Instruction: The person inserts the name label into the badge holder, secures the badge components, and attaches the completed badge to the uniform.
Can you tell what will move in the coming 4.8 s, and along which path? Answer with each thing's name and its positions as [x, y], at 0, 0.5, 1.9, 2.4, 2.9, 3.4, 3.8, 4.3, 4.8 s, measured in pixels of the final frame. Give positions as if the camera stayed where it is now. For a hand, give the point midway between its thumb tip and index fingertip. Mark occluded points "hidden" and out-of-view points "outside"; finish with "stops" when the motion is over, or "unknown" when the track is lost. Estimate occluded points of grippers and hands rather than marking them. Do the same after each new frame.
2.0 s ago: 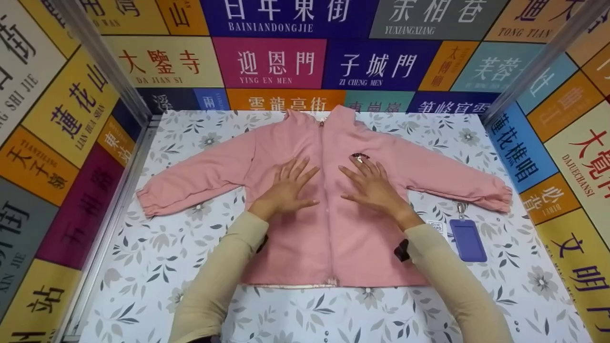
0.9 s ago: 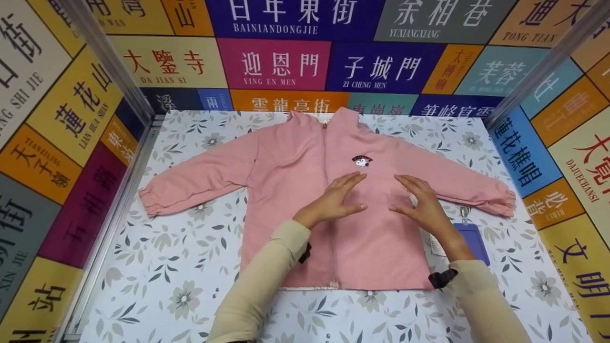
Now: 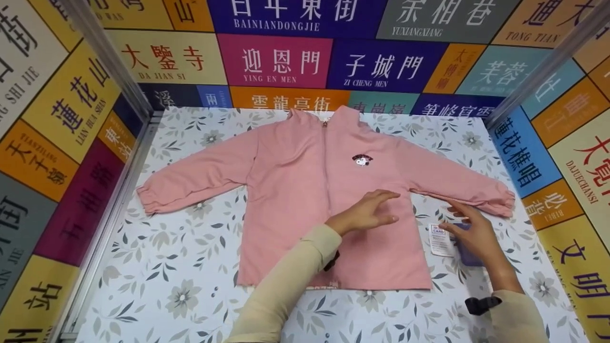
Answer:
blue badge holder: [467, 247] [467, 247] [472, 244] [475, 246] [472, 247] [469, 238] [441, 218] [395, 204] [362, 196]
metal badge clip with clear strap: [465, 212] [465, 212] [463, 212] [464, 214] [463, 216] [462, 209] [434, 185] [388, 171] [354, 163]
left hand: [404, 202] [423, 212] [446, 223] [443, 225] [442, 224] [436, 220] [414, 203] [377, 182] [351, 178]
right hand: [449, 207] [473, 227] [484, 251] [491, 253] [496, 258] [488, 248] [460, 228] [411, 213] [378, 205]

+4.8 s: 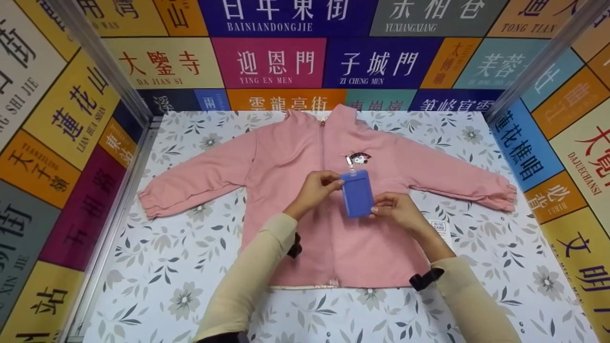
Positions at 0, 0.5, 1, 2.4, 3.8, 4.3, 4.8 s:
blue badge holder: [357, 194] [343, 189] [339, 193] [330, 185] [328, 186] [326, 182] [325, 189]
metal badge clip with clear strap: [350, 162] [338, 156] [334, 159] [332, 157] [339, 169] stops
left hand: [349, 177] [336, 170] [332, 175] [328, 174] [331, 180] [325, 179] [328, 173]
right hand: [377, 203] [361, 201] [356, 204] [352, 173] [343, 164] stops

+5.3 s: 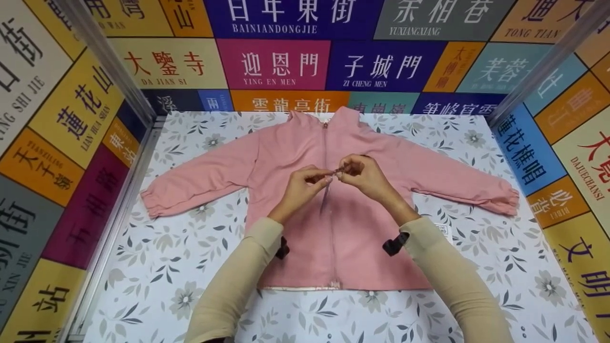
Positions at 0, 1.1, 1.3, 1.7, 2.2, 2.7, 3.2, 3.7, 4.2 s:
blue badge holder: [325, 195] [322, 196] [322, 196] [320, 196] [319, 196] [319, 194] [319, 188] [320, 182] [320, 176]
left hand: [337, 172] [338, 173] [337, 173] [336, 173] [335, 170] [334, 168] [333, 166] [332, 165] [328, 161]

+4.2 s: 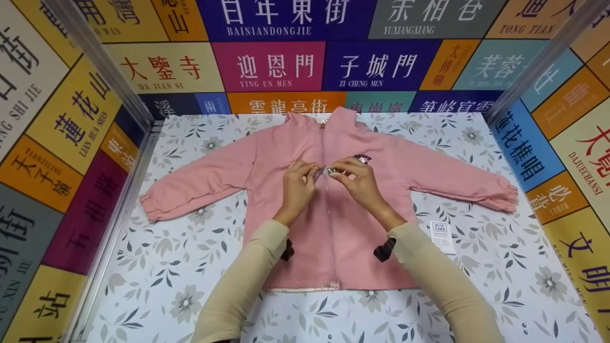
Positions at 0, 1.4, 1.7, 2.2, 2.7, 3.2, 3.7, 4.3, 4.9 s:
metal badge clip with clear strap: [331, 171] [336, 170] [336, 171] [336, 172] [336, 173] [336, 173] [338, 174] [346, 174] [355, 183]
left hand: [325, 162] [329, 170] [329, 172] [330, 174] [330, 176] stops
right hand: [337, 167] [341, 166] [341, 167] [341, 168] [341, 169] [341, 170] [343, 169] [351, 170] [359, 178]

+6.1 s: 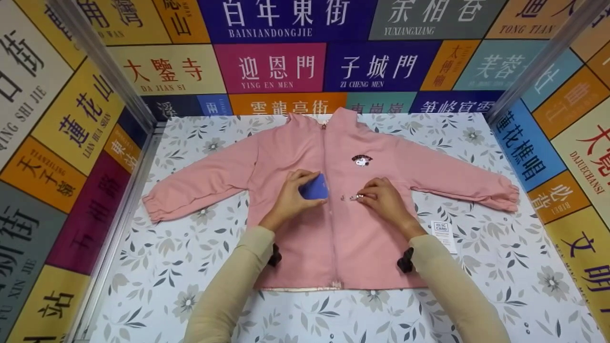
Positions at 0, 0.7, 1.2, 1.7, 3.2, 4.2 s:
blue badge holder: [314, 188] [316, 188] [319, 192] [324, 192] stops
left hand: [329, 183] [329, 183] [332, 185] [336, 185] [319, 188] [316, 187]
right hand: [364, 192] [365, 189] [353, 181] [341, 181] [350, 181] [345, 191]

